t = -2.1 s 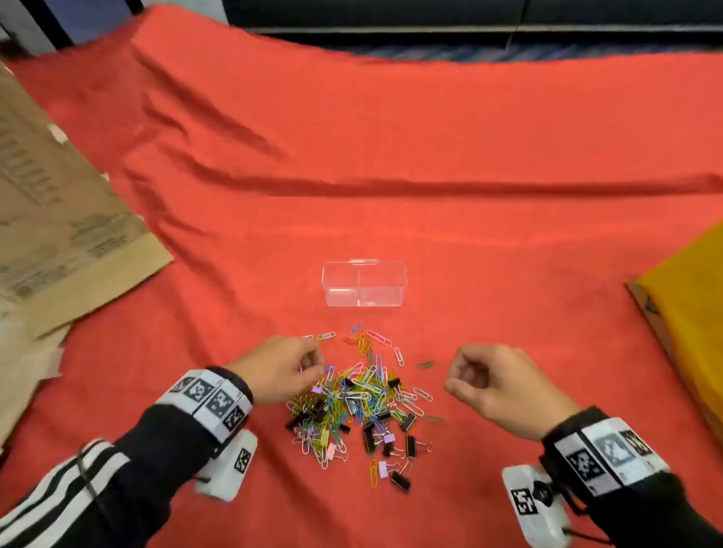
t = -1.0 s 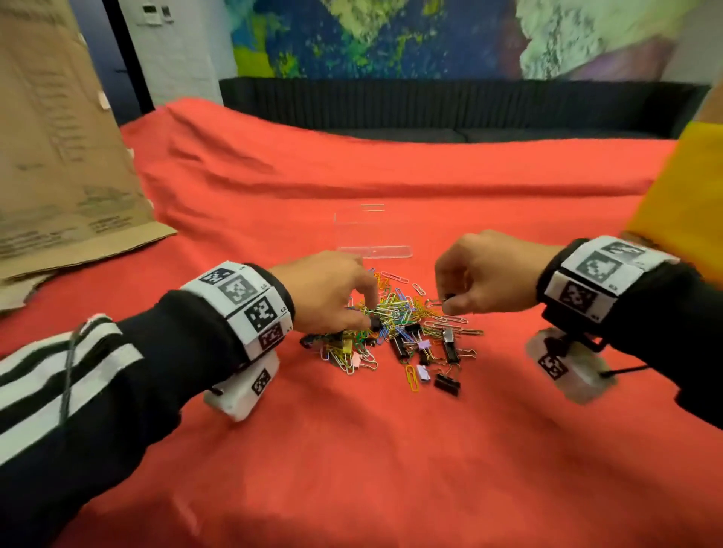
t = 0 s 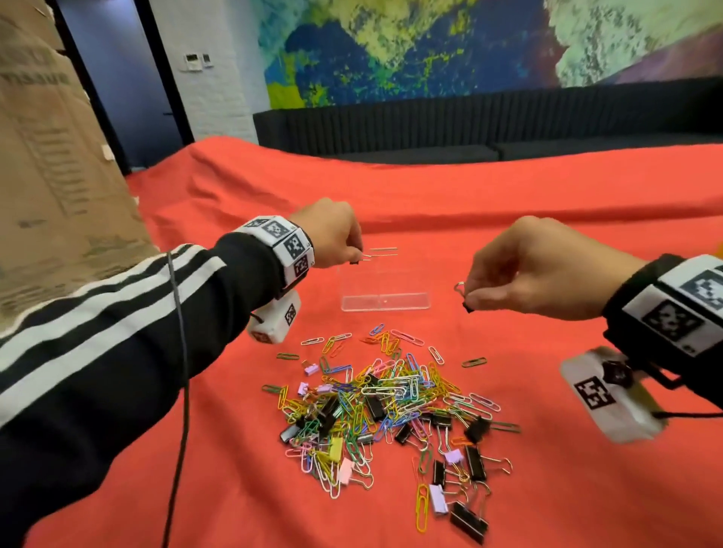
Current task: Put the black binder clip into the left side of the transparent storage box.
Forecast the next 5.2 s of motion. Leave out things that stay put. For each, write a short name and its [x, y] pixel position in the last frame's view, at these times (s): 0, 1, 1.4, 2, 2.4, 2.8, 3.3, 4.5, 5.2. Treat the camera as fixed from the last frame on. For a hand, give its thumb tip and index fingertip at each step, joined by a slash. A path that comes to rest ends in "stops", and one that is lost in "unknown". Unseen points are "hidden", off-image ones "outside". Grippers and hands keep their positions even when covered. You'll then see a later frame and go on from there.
small black binder clip: [467, 303] [356, 300] stops
black binder clip: [356, 259] [344, 296] stops
black binder clip: [374, 407] [330, 371] [336, 342] [350, 316] [363, 303] [343, 301] [347, 278] [372, 289] [372, 289]
small black binder clip: hidden hidden [409, 364] [421, 363] [390, 329] [361, 298] [360, 271] hidden hidden
left hand: [358, 256]/[357, 256] [336, 394]/[350, 377] [332, 347]/[344, 343] [336, 309]/[348, 308] [358, 281]/[359, 283] [351, 291]/[365, 285] [338, 281]/[356, 279] [309, 446]/[336, 395] [317, 363]/[330, 365]
right hand: [468, 303]/[472, 305] [394, 412]/[377, 381] [402, 358]/[396, 355] [416, 367]/[409, 361] [363, 297]/[375, 292] [352, 305]/[347, 291] [341, 286]/[347, 283] [354, 451]/[333, 405] [398, 395]/[388, 350]

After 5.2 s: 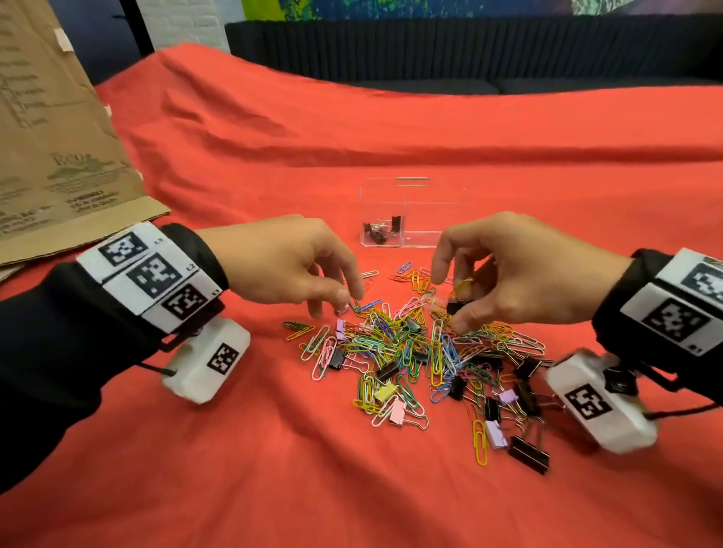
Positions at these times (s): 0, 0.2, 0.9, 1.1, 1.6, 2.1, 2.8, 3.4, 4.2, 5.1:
black binder clip: [455, 306] [440, 301] [433, 308] [431, 309] [427, 313] [422, 307] [407, 226] [274, 232] [287, 245] [288, 249]
left hand: [353, 299]/[366, 301] [351, 327]/[368, 309] [325, 328]/[338, 321] [336, 319]/[349, 314] [341, 335]/[358, 322] [341, 325]/[345, 324] [390, 231]/[425, 241] [258, 198]/[304, 198] [263, 197]/[315, 212] [262, 196]/[316, 216]
right hand: [445, 332]/[437, 284] [437, 307]/[434, 298] [391, 331]/[410, 314] [408, 326]/[394, 319] [412, 331]/[393, 313] [410, 329]/[401, 319] [381, 254]/[372, 250] [354, 333]/[330, 329] [359, 326]/[335, 329] [362, 329]/[351, 328]

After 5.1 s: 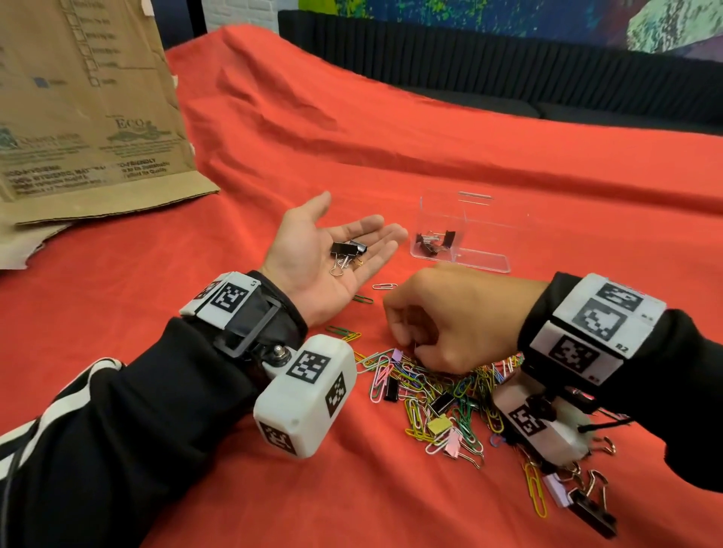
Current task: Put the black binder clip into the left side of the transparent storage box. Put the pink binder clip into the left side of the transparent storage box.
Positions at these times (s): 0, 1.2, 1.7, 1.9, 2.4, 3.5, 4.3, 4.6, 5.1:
black binder clip: [347, 250] hidden [466, 183] [460, 184] [439, 249] stops
small lilac binder clip: [396, 355] [396, 355] [396, 355] [396, 355] [396, 355] [396, 355] [396, 355] [406, 356] [424, 333]
small black binder clip: [392, 389] [392, 389] [392, 389] [392, 389] [392, 389] [392, 389] [392, 340] hidden hidden
left hand: [332, 193]/[383, 220] [455, 133]/[436, 180] [464, 198]/[460, 204] [456, 199]/[459, 199] [442, 211]/[448, 190] [481, 230]/[464, 203] [408, 337]/[421, 323] [418, 351]/[435, 336] [428, 324]/[430, 329]
right hand: [419, 347]/[409, 345] [503, 314]/[505, 313] [495, 338]/[487, 324] [497, 340]/[489, 328] [498, 344]/[491, 330] [501, 345]/[495, 336] [479, 335]/[474, 330] [484, 334]/[479, 328] [494, 345]/[491, 340]

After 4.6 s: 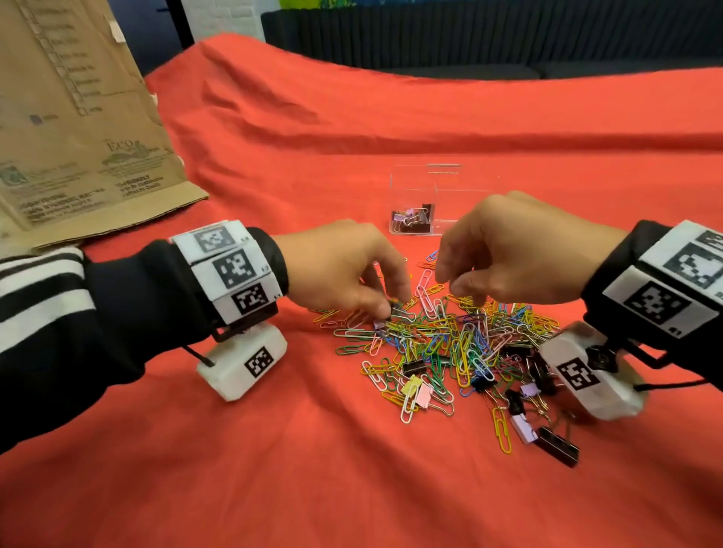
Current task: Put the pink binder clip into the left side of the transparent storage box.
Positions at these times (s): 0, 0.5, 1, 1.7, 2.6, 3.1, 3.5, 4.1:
small lilac binder clip: [381, 323] [396, 300] [419, 267] [415, 216] [398, 219] stops
left hand: [390, 317]/[406, 301] [395, 290]/[399, 295] [414, 260]/[414, 258] [413, 239]/[404, 205] [391, 314]/[403, 283] [429, 390]/[438, 343] [411, 319]/[424, 290] [447, 403]/[470, 354]
right hand: [448, 293]/[441, 287] [459, 302]/[454, 297] [424, 272]/[416, 257] [423, 228]/[420, 231] [438, 168]/[435, 174] [468, 387]/[442, 330] [477, 303]/[462, 291] [575, 429]/[524, 359]

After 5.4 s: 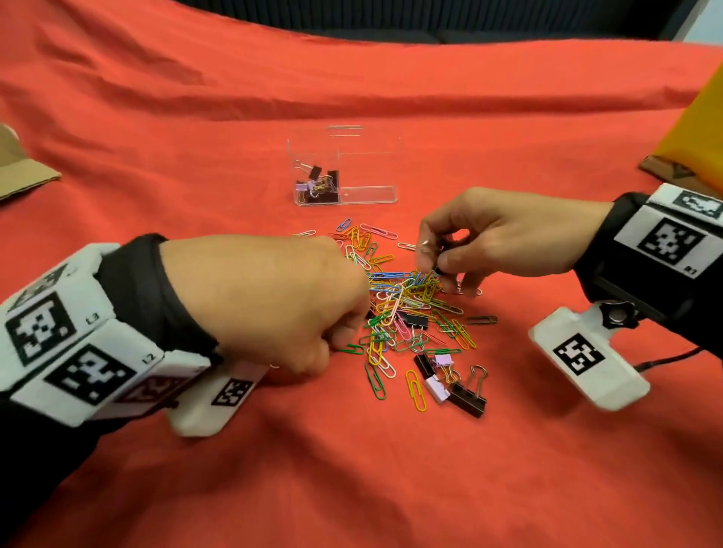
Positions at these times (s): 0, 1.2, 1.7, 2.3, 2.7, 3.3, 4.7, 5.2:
small black binder clip: hidden [406, 298] [407, 302] hidden hidden [417, 288] [398, 249] [393, 246]
black binder clip: [443, 262] hidden hidden hidden hidden hidden [440, 235] [449, 225]
left hand: [331, 331]/[345, 324] [374, 299]/[358, 293] [357, 206]/[325, 217] [403, 277]/[384, 302] [420, 280]/[390, 280] [416, 293]/[397, 281] [389, 255]/[352, 262] [387, 249]/[346, 257]
right hand: [444, 267]/[435, 276] [412, 306]/[408, 296] [399, 323]/[413, 302] [418, 342]/[425, 305] [429, 332]/[432, 293] [414, 318]/[450, 299] [388, 269]/[404, 272] [402, 252]/[413, 255]

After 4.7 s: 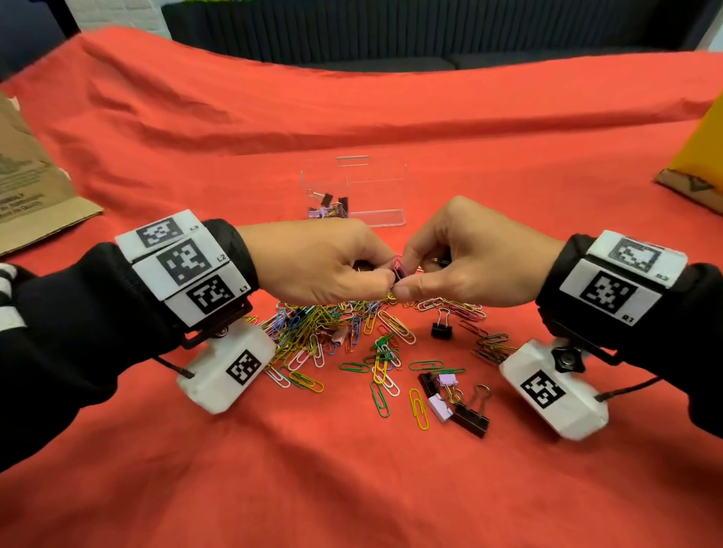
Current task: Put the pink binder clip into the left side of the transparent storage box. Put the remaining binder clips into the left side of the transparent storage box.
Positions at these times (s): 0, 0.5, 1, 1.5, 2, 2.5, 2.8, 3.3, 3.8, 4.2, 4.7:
small black binder clip: [398, 272] [394, 269] [400, 260] [402, 235] [397, 235] [409, 283] [396, 260] [322, 170] [329, 164] [333, 162] hidden
pink paper clip: [398, 267] [395, 261] [399, 254] [403, 229] [391, 228] [379, 231] [413, 270] hidden hidden hidden hidden
black binder clip: [443, 256] [451, 247] [452, 247] [456, 232] [453, 227] [452, 219] hidden hidden hidden hidden hidden
left hand: [390, 278]/[354, 286] [388, 272]/[349, 281] [391, 267]/[370, 294] [404, 245]/[387, 279] [393, 242]/[369, 277] [400, 292]/[369, 316] [392, 272]/[416, 292] [333, 130]/[297, 201] [334, 154]/[329, 167] [332, 182]/[343, 167] [328, 157]/[341, 143]
right hand: [389, 292]/[404, 294] [403, 275]/[413, 278] [394, 275]/[418, 283] [399, 256]/[416, 258] [403, 249]/[415, 250] [393, 242]/[402, 244] [419, 277]/[425, 287] [427, 331]/[445, 315] [438, 322]/[444, 314] [435, 334]/[434, 317] [434, 337]/[438, 315]

